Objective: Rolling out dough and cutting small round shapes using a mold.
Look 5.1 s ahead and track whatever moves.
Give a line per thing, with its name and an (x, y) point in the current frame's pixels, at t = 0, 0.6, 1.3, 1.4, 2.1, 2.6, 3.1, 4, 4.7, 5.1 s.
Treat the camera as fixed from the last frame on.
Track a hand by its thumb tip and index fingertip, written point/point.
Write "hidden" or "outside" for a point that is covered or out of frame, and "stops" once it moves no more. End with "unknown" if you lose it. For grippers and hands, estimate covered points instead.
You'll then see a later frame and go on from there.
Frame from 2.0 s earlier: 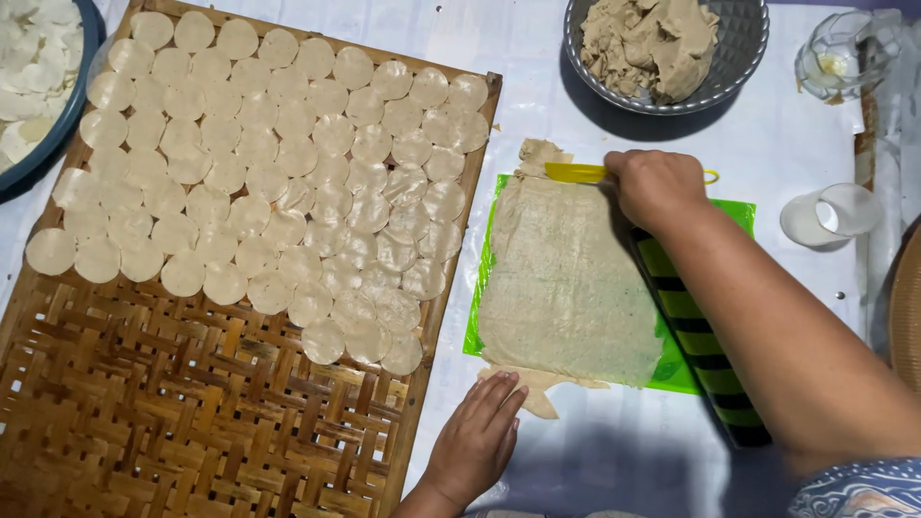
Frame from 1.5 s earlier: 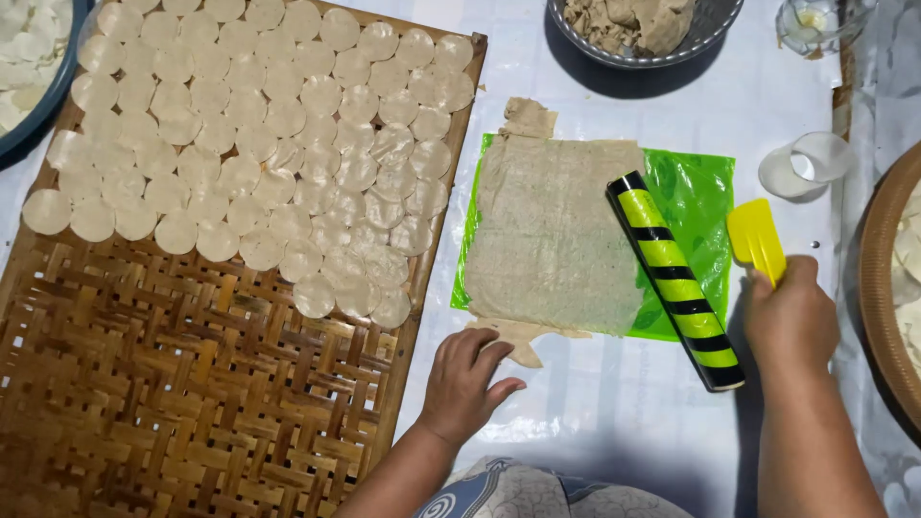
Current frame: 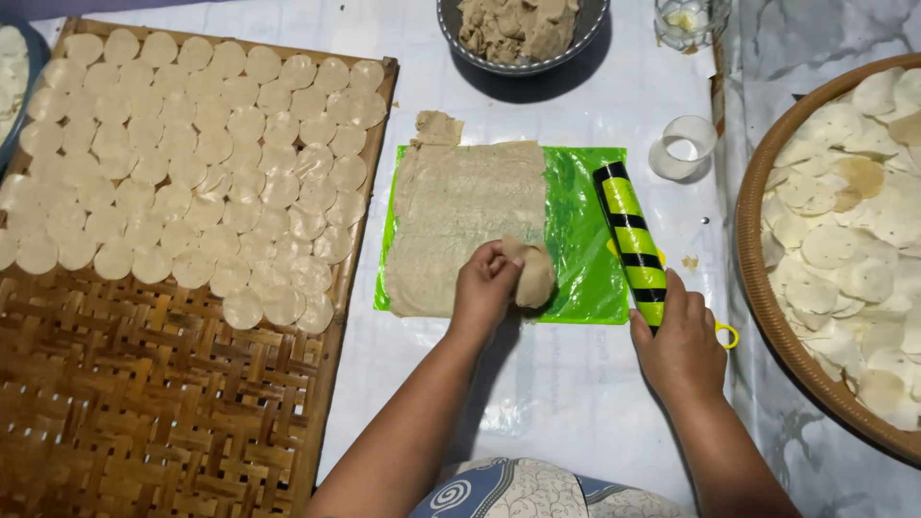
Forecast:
green and black striped rolling pin: (633, 248) (629, 243) (519, 265) (524, 250) (521, 252) (519, 199) (524, 183) (531, 265) (528, 271) (522, 199)
left hand: (521, 260)/(513, 246) (478, 228)/(469, 199) (489, 235)/(471, 202) (494, 207)/(473, 174) (507, 277)/(504, 232) (488, 166)/(469, 133) (508, 213)/(505, 168) (507, 239)/(494, 194) (472, 286)/(475, 253) (490, 187)/(464, 153)
right hand: (635, 314)/(671, 277) (633, 319)/(664, 273) (545, 250)/(564, 217) (548, 214)/(563, 182) (574, 267)/(586, 230) (567, 163)/(575, 142) (572, 201)/(573, 162) (560, 249)/(591, 210) (595, 290)/(592, 251) (548, 188)/(581, 152)

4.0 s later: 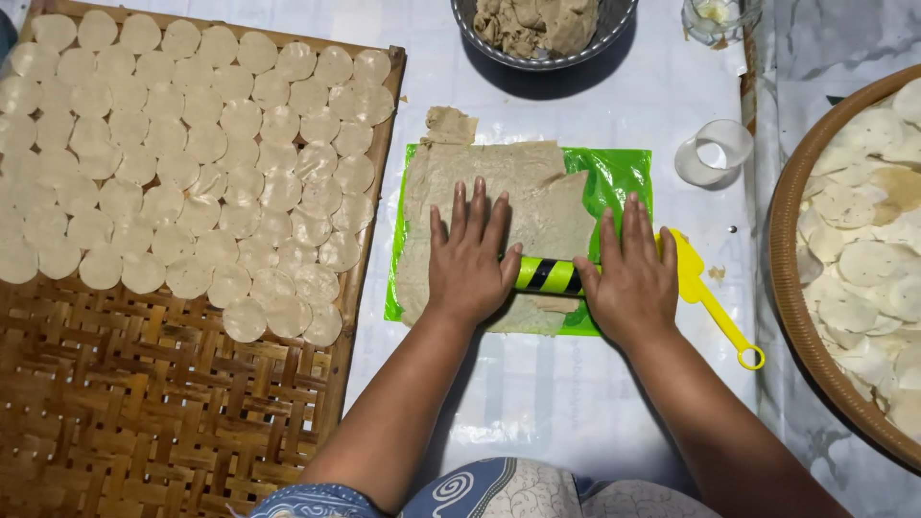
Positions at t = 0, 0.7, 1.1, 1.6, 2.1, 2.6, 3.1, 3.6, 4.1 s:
green and black striped rolling pin: (548, 275) (546, 280) (537, 207) (537, 181) (526, 149) (666, 215) (687, 217) (645, 243) (581, 295)
squarish dough scrap: (450, 127) (450, 127) (450, 127) (450, 127) (450, 127) (448, 108) (567, 245) (577, 269) (577, 269)
left hand: (520, 245)/(506, 197) (483, 294)/(487, 260) (502, 189)/(473, 152) (517, 192)/(482, 151) (392, 114)/(392, 102) (440, 110)/(426, 98) (546, 254)/(549, 236) (542, 254)/(523, 230) (531, 289)/(526, 256)
right hand: (575, 255)/(606, 214) (609, 298)/(608, 258) (561, 190)/(595, 152) (536, 194)/(574, 150) (562, 180)/(569, 137) (660, 283)/(704, 261) (691, 277)/(736, 259) (662, 308)/(696, 268) (602, 306)/(623, 262)

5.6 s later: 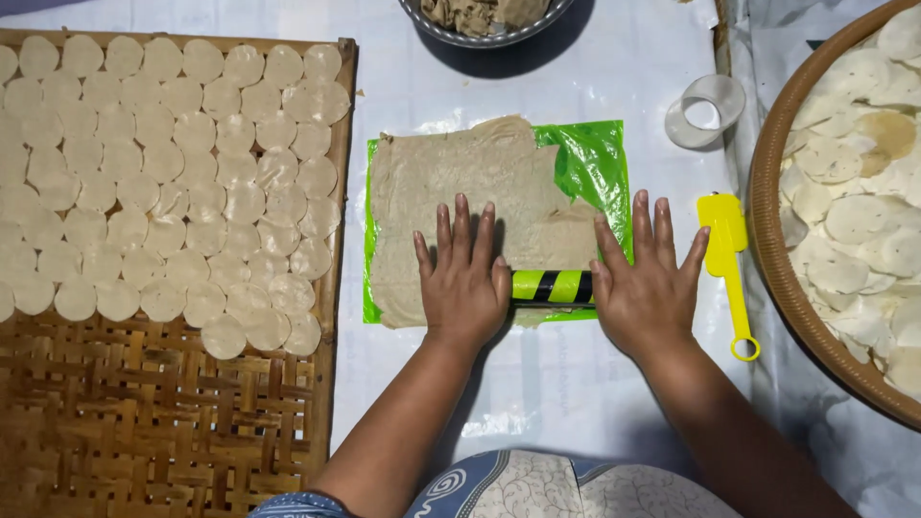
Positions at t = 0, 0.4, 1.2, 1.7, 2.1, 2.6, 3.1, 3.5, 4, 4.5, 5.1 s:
green and black striped rolling pin: (553, 288) (551, 345) (538, 213) (546, 268) (535, 208) (529, 180) (528, 128) (499, 200) (500, 142) (511, 136) (532, 254)
left hand: (501, 260)/(490, 205) (495, 352)/(501, 318) (477, 179)/(461, 144) (485, 279)/(479, 234) (477, 154)/(455, 109) (478, 158)/(450, 126) (452, 61)/(421, 37) (455, 193)/(430, 161) (424, 92)/(403, 57) (416, 87)/(381, 50) (472, 169)/(432, 132)
right hand: (594, 261)/(600, 219) (620, 371)/(605, 324) (568, 170)/(585, 137) (559, 286)/(595, 230) (558, 158)/(579, 126) (534, 169)/(572, 129) (577, 146)/(574, 103) (524, 220)/(527, 175) (515, 79)/(550, 48) (568, 154)/(569, 104) (572, 174)/(585, 140)

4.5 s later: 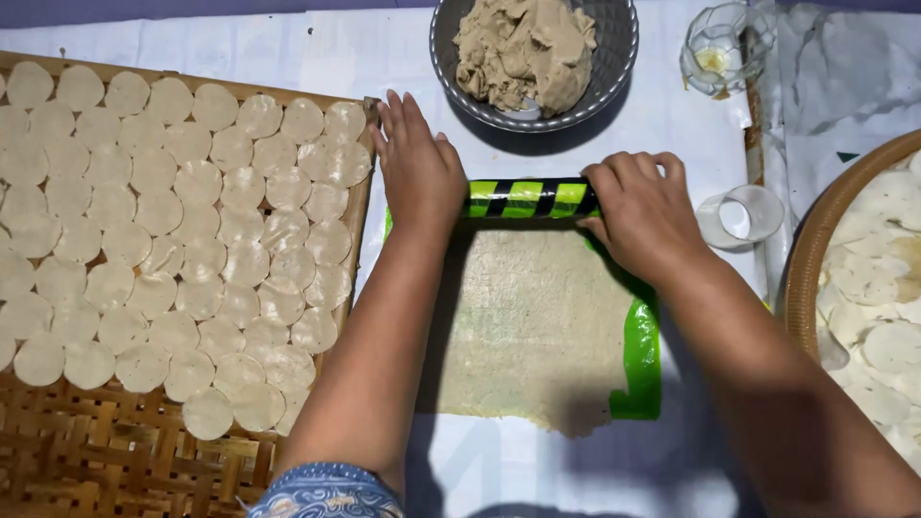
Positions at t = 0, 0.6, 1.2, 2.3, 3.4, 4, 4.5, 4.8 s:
yellow plastic spatula: (740, 355) (740, 355) (740, 355) (728, 360) (549, 445) (636, 395) (505, 207) (524, 208)
green and black striped rolling pin: (530, 199) (540, 312) (539, 360) (566, 421) (399, 308) (390, 312) stops
left hand: (438, 140)/(406, 102) (487, 226)/(449, 185) (483, 329)/(475, 279) (515, 479)/(494, 427) (413, 388)/(377, 358) (402, 395)/(389, 368) (404, 401)/(411, 375) (402, 401)/(410, 377)
right hand: (584, 221)/(590, 175) (588, 243)/(602, 207) (583, 338)/(597, 293) (716, 376)/(729, 340) (550, 406)/(550, 413) (650, 376)/(649, 368) (516, 202)/(518, 201) (542, 207)/(542, 201)

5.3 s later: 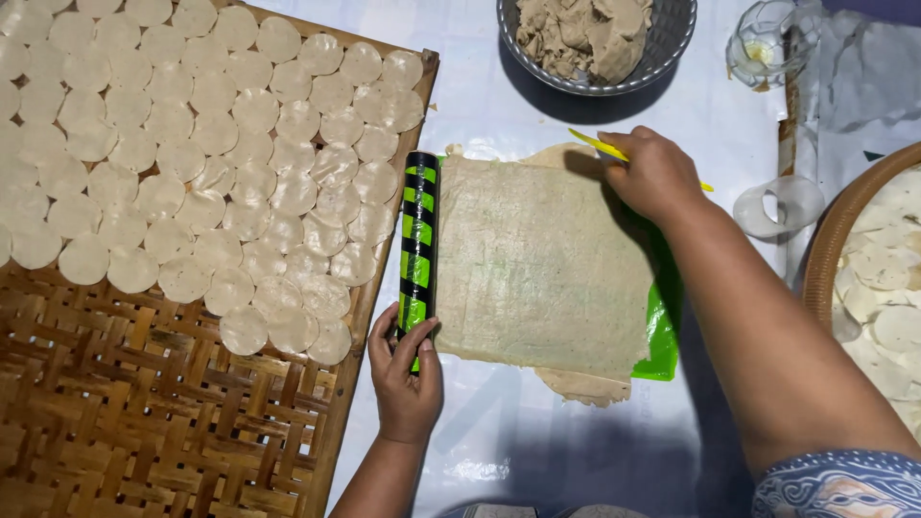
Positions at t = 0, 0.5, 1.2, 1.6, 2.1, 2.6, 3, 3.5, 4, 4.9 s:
yellow plastic spatula: (613, 151) (627, 118) (648, 194) (670, 200) (682, 452) (637, 448) (725, 434) (625, 457) (601, 462) (601, 462)
green and black striped rolling pin: (417, 259) (420, 253) (416, 256) (417, 254) (417, 250) (416, 259) (416, 259) (416, 259) (416, 259) (562, 267)
long dough strip: (567, 157) (595, 144) (644, 216) (648, 205) (636, 203) stops
short wide dough scrap: (584, 386) (584, 386) (584, 386) (584, 386) (584, 386) (588, 397) (565, 297) (643, 240) (645, 243) hidden
left hand: (429, 346)/(438, 322) (429, 342)/(440, 319) (428, 342)/(440, 321) (428, 346)/(437, 322) (467, 348)/(465, 329) (567, 394)/(574, 381) (545, 289)/(551, 265) (638, 218)/(630, 220) (536, 215)/(532, 175) (563, 290)/(590, 243)
right hand: (613, 169)/(601, 140) (623, 155)/(619, 134) (647, 221)/(651, 195) (667, 232)/(688, 197) (672, 454)/(673, 475) (633, 453)/(640, 460) (704, 437)/(696, 455) (618, 473)/(616, 468) (657, 398)/(661, 354) (642, 312)/(646, 240)

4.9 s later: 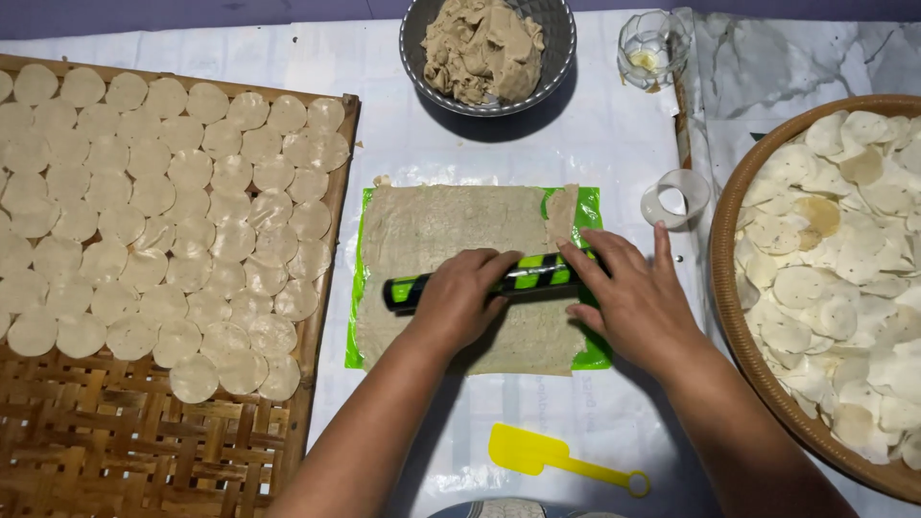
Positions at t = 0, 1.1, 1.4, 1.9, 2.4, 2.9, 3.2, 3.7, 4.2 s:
green and black striped rolling pin: (498, 279) (508, 250) (510, 200) (511, 222) (512, 227) (509, 253) (518, 258) (513, 307) (516, 330)
left hand: (501, 301)/(517, 254) (482, 266)/(474, 227) (499, 182)/(467, 183) (502, 252)/(488, 203) (489, 191)/(466, 170) (490, 260)/(467, 213) (479, 181)/(452, 142) (483, 311)/(471, 265) (506, 330)/(484, 281)
right hand: (573, 311)/(563, 244) (536, 278)/(570, 228) (539, 173)/(565, 144) (555, 246)/(564, 186) (540, 194)/(566, 164) (543, 265)/(579, 216) (550, 184)/(569, 142) (548, 317)/(575, 265) (547, 330)/(557, 284)

